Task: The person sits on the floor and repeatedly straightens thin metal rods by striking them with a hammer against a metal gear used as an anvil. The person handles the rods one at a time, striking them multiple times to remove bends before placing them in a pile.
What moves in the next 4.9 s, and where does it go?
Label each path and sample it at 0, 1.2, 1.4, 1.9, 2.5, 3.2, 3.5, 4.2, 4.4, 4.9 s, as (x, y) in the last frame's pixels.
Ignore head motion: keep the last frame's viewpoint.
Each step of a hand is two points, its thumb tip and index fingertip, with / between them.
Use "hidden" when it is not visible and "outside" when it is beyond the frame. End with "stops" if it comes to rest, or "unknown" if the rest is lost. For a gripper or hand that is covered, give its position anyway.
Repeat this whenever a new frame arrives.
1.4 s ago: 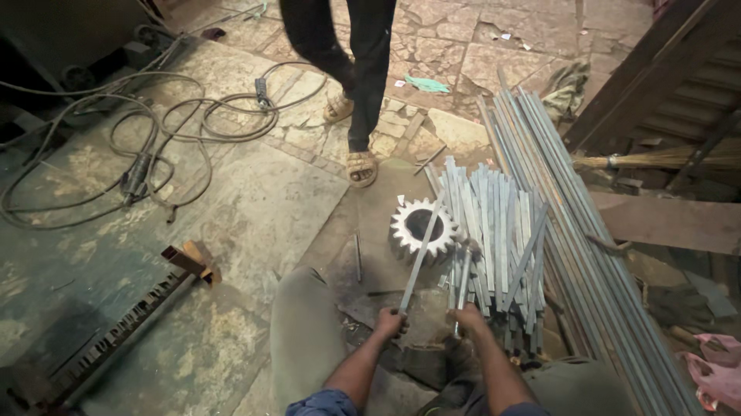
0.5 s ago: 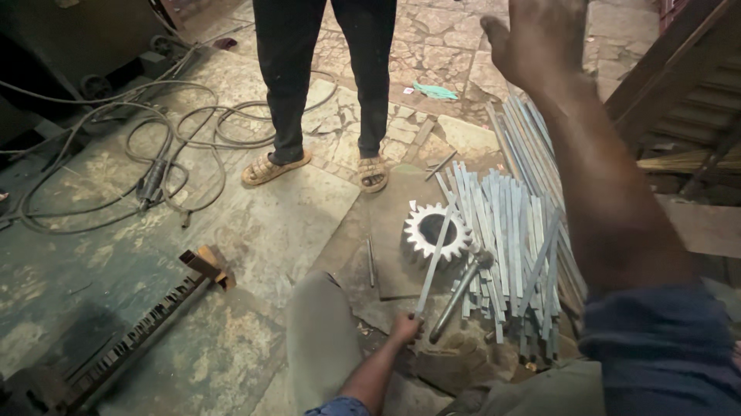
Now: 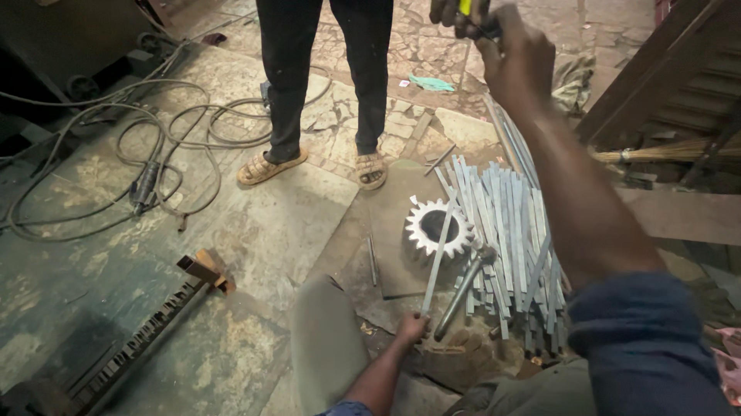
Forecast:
flat grey metal strip: (439, 257) (462, 255) stops
black and orange hacksaw blade: (467, 9) (456, 315) (456, 319) (450, 305) (407, 275) (409, 281) (416, 283) (377, 313) (378, 303) (390, 296)
left hand: (433, 312)/(432, 317) (455, 327)/(464, 315) (456, 327)/(461, 318) (450, 306)/(449, 307) (410, 269)/(409, 266) (409, 274)/(411, 265) (415, 282)/(417, 272) (278, 268)/(357, 210) (277, 272)/(353, 209) (328, 271)/(366, 222)
right hand: (485, 42)/(490, 22) (486, 338)/(455, 358) (482, 335)/(454, 358) (473, 326)/(445, 346) (454, 341)/(430, 356) (464, 334)/(454, 337) (471, 331)/(458, 335) (440, 338)/(436, 343) (445, 334)/(440, 341) (435, 325)/(434, 334)

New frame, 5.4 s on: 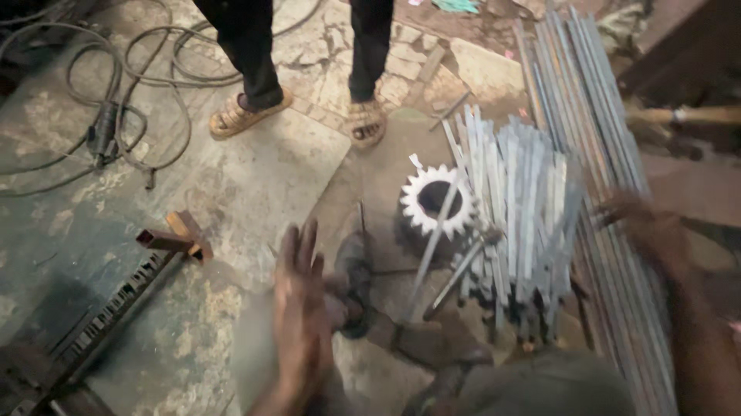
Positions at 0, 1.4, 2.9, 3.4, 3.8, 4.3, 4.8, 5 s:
flat grey metal strip: (434, 240) (434, 240) (434, 240) (437, 228) (449, 207) (471, 191) (480, 179) (469, 190)
steel-handled hammer: (461, 270) (461, 270) (461, 270) (461, 270) (474, 249) (480, 235) (490, 229) (484, 240)
black and orange hacksaw blade: hidden (509, 146) (306, 388) (333, 381) (353, 376) stops
left hand: (299, 288)/(297, 237) (340, 250)/(363, 248) unknown
right hand: (606, 205)/(606, 195) (527, 160)/(519, 159) (341, 330)/(335, 337) (461, 280)/(460, 280) (428, 291)/(437, 277) (461, 283)/(469, 279) (475, 255)/(488, 250) (469, 269)/(463, 266)

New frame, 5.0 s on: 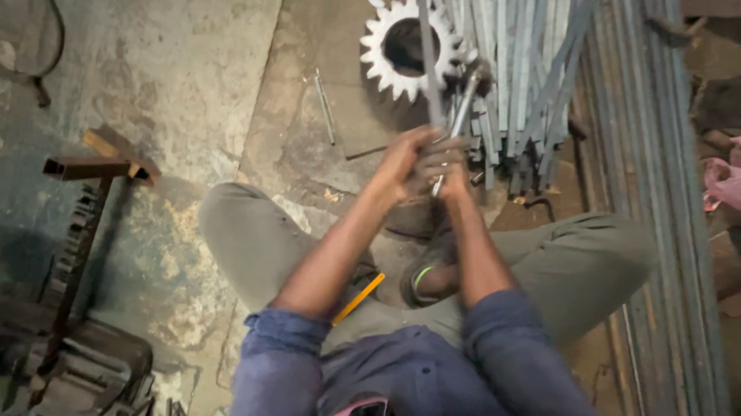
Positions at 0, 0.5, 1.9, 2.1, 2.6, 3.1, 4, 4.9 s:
flat grey metal strip: (430, 64) (420, 60) (422, 128) (457, 128) (479, 105) (432, 98) (413, 134) (427, 105)
steel-handled hammer: (461, 120) (534, 70) (455, 108) (458, 108) (468, 112) (491, 87) (481, 64) (472, 108)
left hand: (430, 135)/(442, 136) (407, 126)/(404, 129) (393, 176)/(407, 188) (433, 159)/(451, 169) (458, 114)/(479, 129) (407, 156)/(400, 174) (378, 181)/(372, 182) (385, 125)/(393, 136)
right hand: (448, 146)/(440, 146) (494, 139)/(483, 137) (458, 142)/(458, 145) (459, 142)/(453, 149) (457, 149)/(462, 142) (490, 134)/(475, 147) (473, 114)/(471, 110) (473, 133)/(462, 143)

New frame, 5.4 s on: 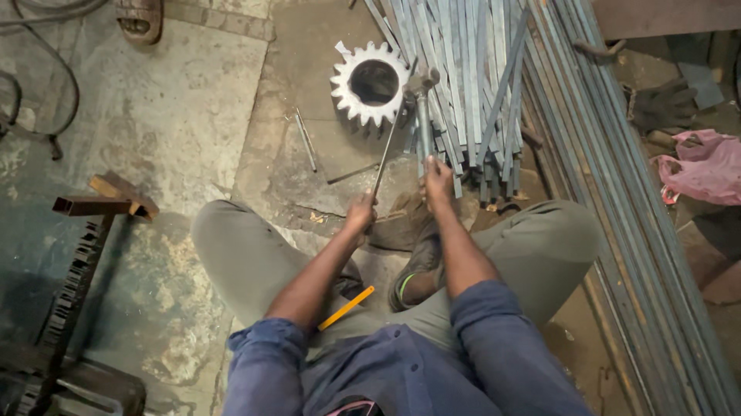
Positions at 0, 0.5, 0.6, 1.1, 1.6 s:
flat grey metal strip: (391, 136) (402, 119) (405, 114) (397, 115) (387, 152)
left hand: (368, 190)/(375, 204) (403, 164)/(420, 166) (409, 147)/(426, 151) (395, 156)/(406, 164) (375, 208)/(371, 207)
right hand: (431, 159)/(424, 166) (431, 162)/(425, 163) (431, 164)/(426, 163) (432, 161)/(423, 167) (426, 149)/(431, 148)

